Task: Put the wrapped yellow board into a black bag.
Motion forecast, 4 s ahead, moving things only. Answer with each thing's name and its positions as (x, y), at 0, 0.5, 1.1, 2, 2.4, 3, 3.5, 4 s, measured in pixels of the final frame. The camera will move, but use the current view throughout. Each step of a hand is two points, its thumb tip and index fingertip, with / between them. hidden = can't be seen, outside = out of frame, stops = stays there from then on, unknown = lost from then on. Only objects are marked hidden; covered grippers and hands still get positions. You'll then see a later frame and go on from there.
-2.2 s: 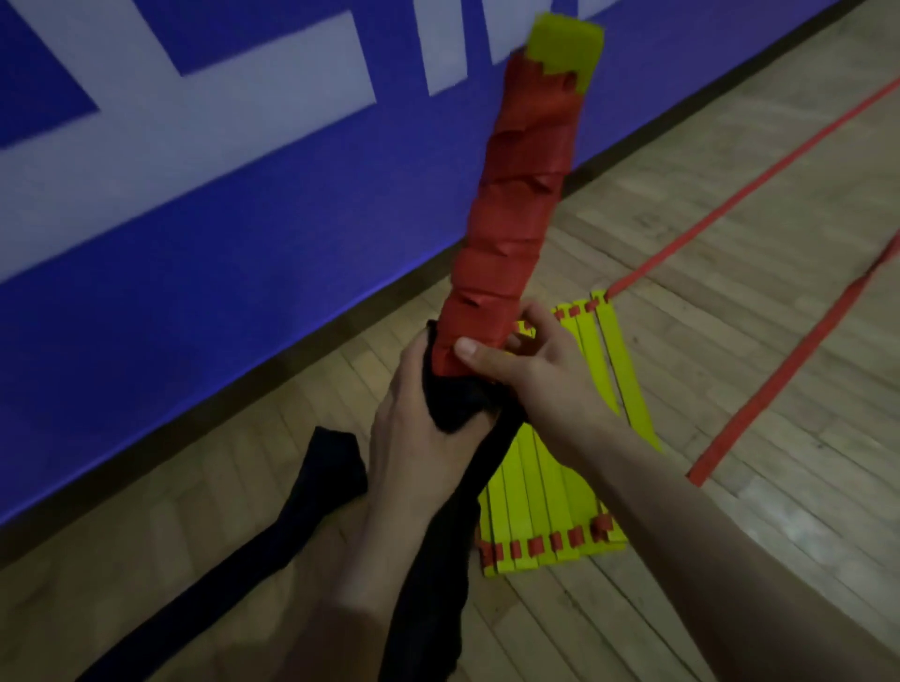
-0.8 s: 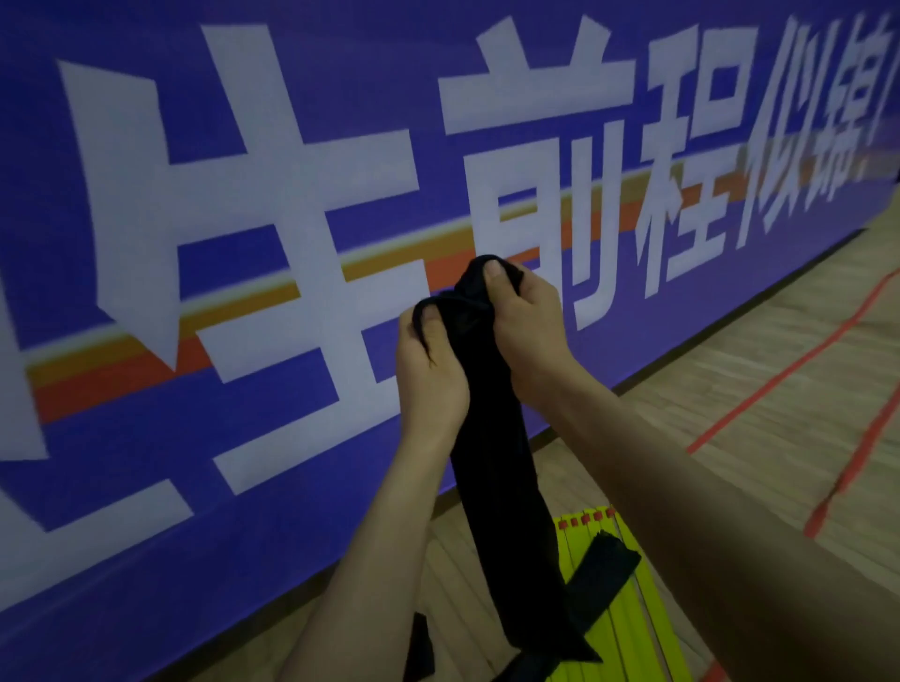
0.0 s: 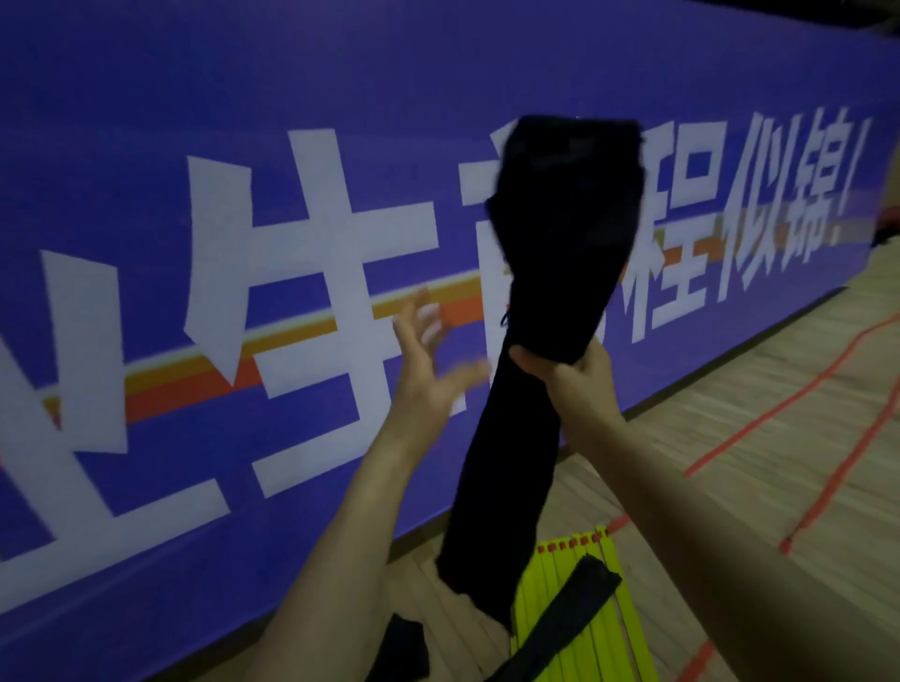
black drawstring bag: (532, 380) (460, 288) outside outside outside outside outside hidden
left hand: (497, 359)/(433, 291) (418, 373)/(413, 297) outside outside outside outside outside (469, 78)/(473, 66)
right hand: (510, 354)/(532, 322) (488, 259)/(484, 261) outside outside outside outside outside (501, 93)/(494, 87)

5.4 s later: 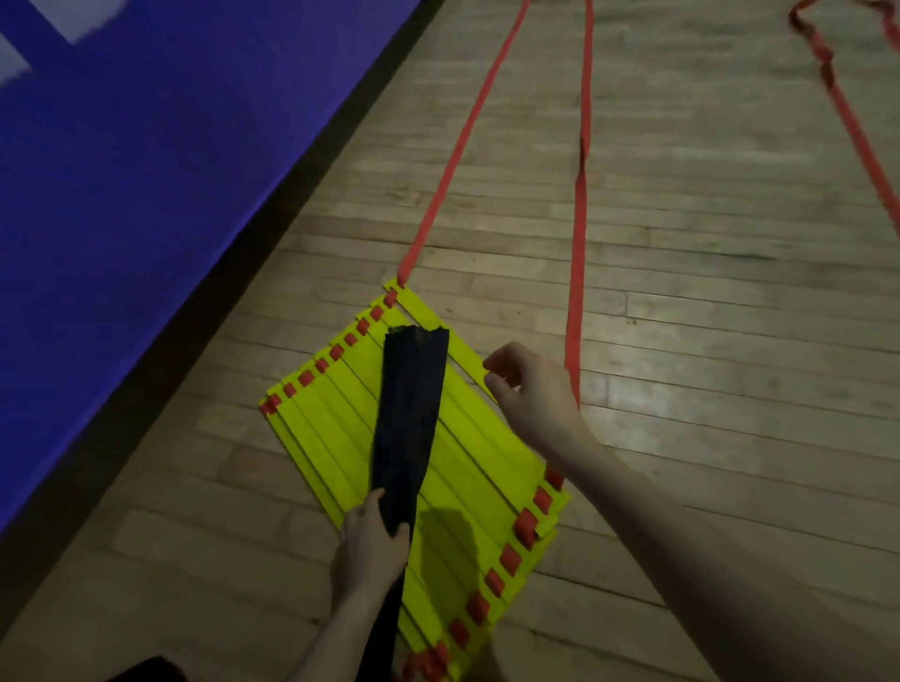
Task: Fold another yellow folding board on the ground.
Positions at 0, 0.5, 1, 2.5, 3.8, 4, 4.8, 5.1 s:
flat empty black bag: (397, 485) (329, 577) outside stops
yellow folding slat ladder with red straps: (429, 471) (429, 471) (405, 497) (425, 496) (429, 495) (427, 495) (424, 507) (419, 507)
right hand: (487, 372)/(483, 366) (452, 425)/(452, 416) (458, 488)/(460, 471) (436, 501)/(438, 504) (438, 497)/(445, 507) (452, 489)/(473, 470) (473, 483)/(496, 476) (448, 503)/(457, 491)

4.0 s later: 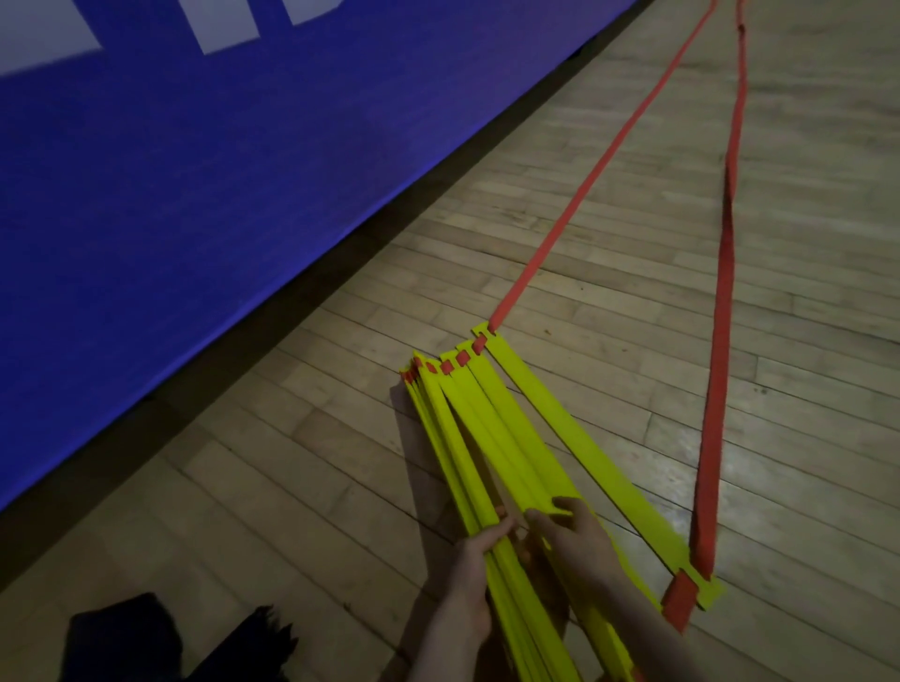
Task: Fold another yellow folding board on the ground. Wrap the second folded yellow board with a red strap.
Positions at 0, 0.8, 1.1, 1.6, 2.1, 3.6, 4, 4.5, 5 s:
yellow folding slat ladder with red straps: (523, 492) (513, 508) (514, 503) (494, 516) (498, 527) (505, 549) (535, 452) (551, 391) (555, 406)
left hand: (524, 529)/(535, 524) (518, 541)/(523, 520) (519, 511)/(509, 541) (491, 523)/(530, 533) (496, 542)/(530, 549) (468, 457)/(492, 476) (570, 412)/(564, 429) (583, 426)/(586, 384) (558, 449)/(580, 388)
right hand: (524, 513)/(547, 502) (547, 515)/(571, 518) (518, 527)/(529, 516) (514, 503)/(516, 525) (521, 543)/(542, 557) (532, 603)/(528, 533) (504, 522)/(521, 465) (635, 409)/(673, 377) (727, 373)/(737, 367)

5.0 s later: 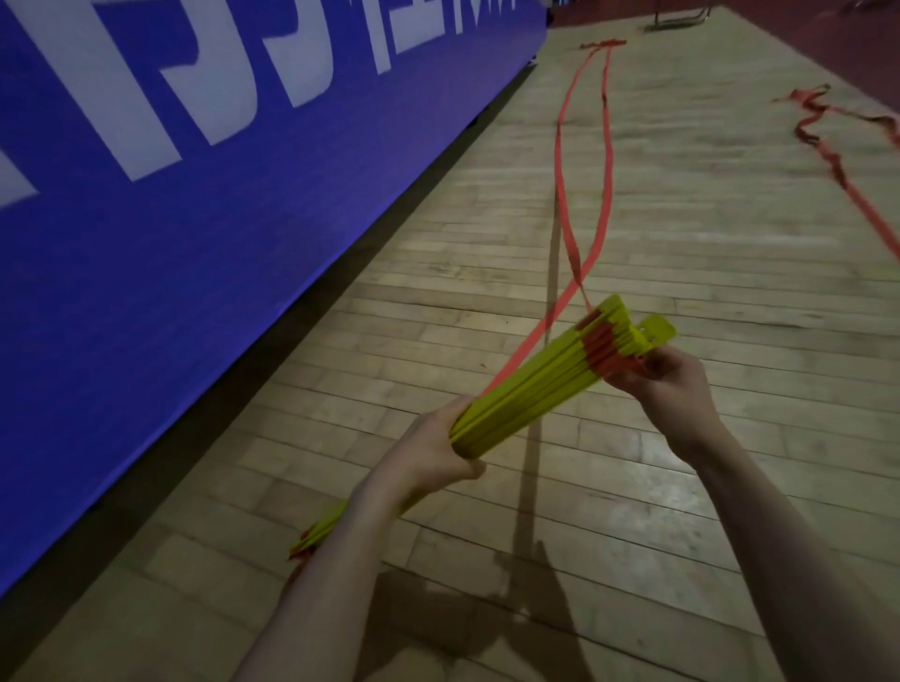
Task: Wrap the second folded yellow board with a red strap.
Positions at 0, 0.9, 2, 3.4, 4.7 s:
yellow folding slat ladder with red straps: (478, 426) (455, 441) (490, 435) (522, 443) (541, 439)
left hand: (485, 461)/(495, 406) (449, 494)/(467, 461) (483, 475)/(484, 410) (543, 492)/(530, 441) (556, 486)/(547, 417)
right hand: (600, 372)/(606, 366) (607, 364)/(606, 358) (563, 343)/(575, 370) (579, 366)/(584, 385) (631, 354)/(623, 378)

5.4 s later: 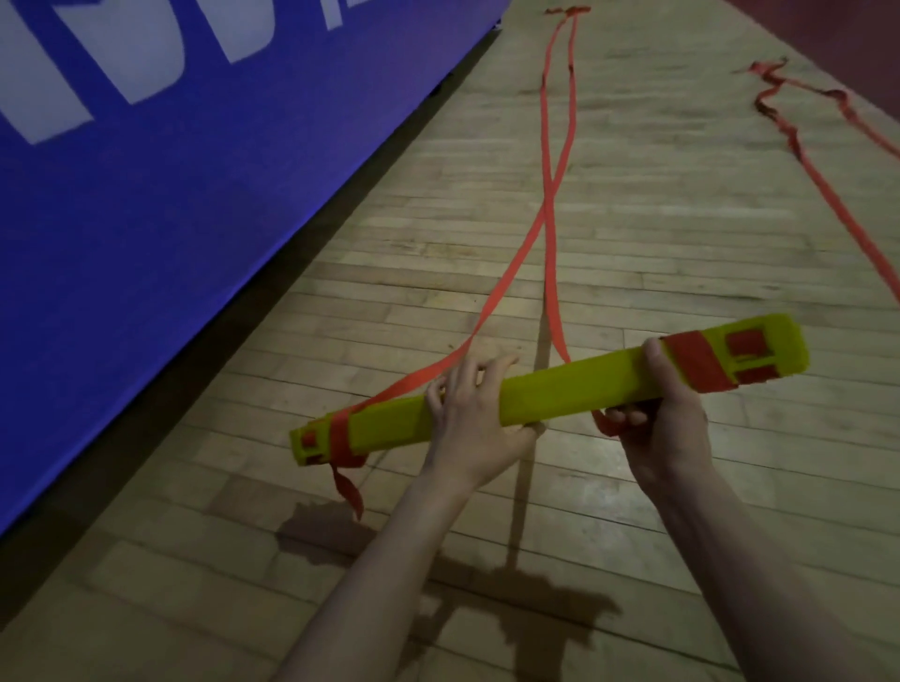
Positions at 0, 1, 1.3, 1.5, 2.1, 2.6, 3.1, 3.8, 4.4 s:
yellow folding slat ladder with red straps: (541, 394) (585, 401) (561, 393) (580, 400) (565, 391) (582, 406) (575, 392) (613, 408) (606, 411)
left hand: (544, 417)/(517, 349) (442, 515)/(455, 471) (413, 452)/(443, 389) (448, 518)/(463, 460) (448, 503)/(460, 433) (475, 520)/(502, 464) (484, 445)/(496, 385) (500, 408)/(497, 407) (511, 459)/(503, 465)
right hand: (648, 337)/(629, 365) (763, 292)/(671, 328) (668, 342)/(672, 358) (692, 317)/(691, 321) (675, 321)/(640, 339) (746, 323)/(673, 309) (671, 348)/(676, 369) (746, 336)/(736, 358) (798, 326)/(723, 339)

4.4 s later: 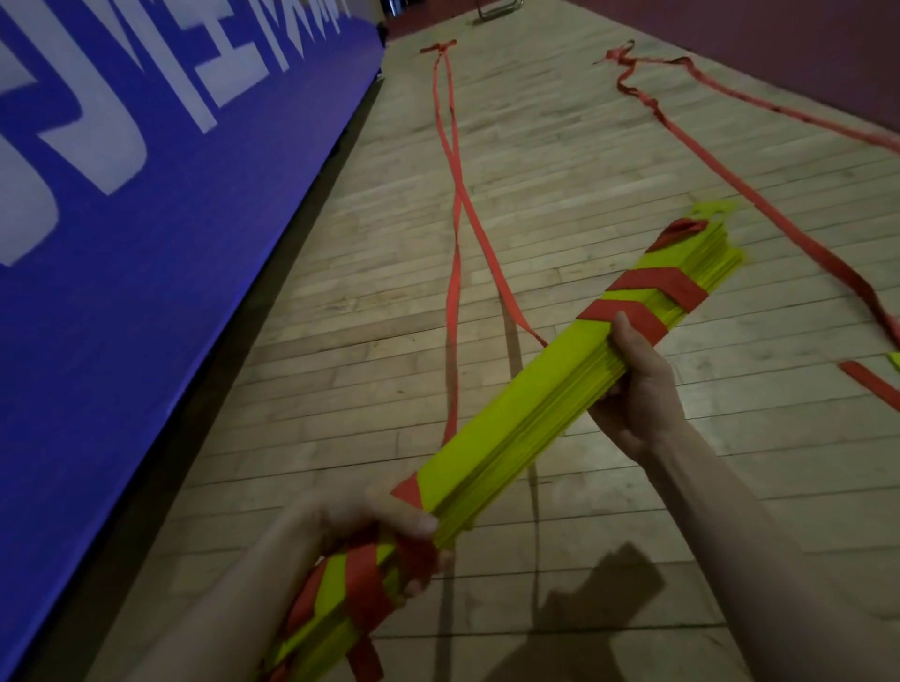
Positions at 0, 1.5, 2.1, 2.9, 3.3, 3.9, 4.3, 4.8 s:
yellow folding slat ladder with red straps: (506, 433) (503, 413) (541, 413) (525, 444) (530, 435) (526, 450) (535, 439) (531, 431)
left hand: (439, 504)/(442, 509) (441, 481)/(438, 427) (497, 499)/(483, 458) (498, 486)/(479, 429) (512, 510)/(504, 469) (478, 432)/(508, 411) (522, 510)/(516, 460) (532, 483)/(515, 451)
right hand: (622, 315)/(584, 337) (553, 374)/(553, 390) (576, 357)/(570, 395) (560, 398)/(564, 426) (532, 400)/(538, 417) (549, 418)/(562, 429) (538, 395)/(547, 417) (520, 412)/(528, 423)

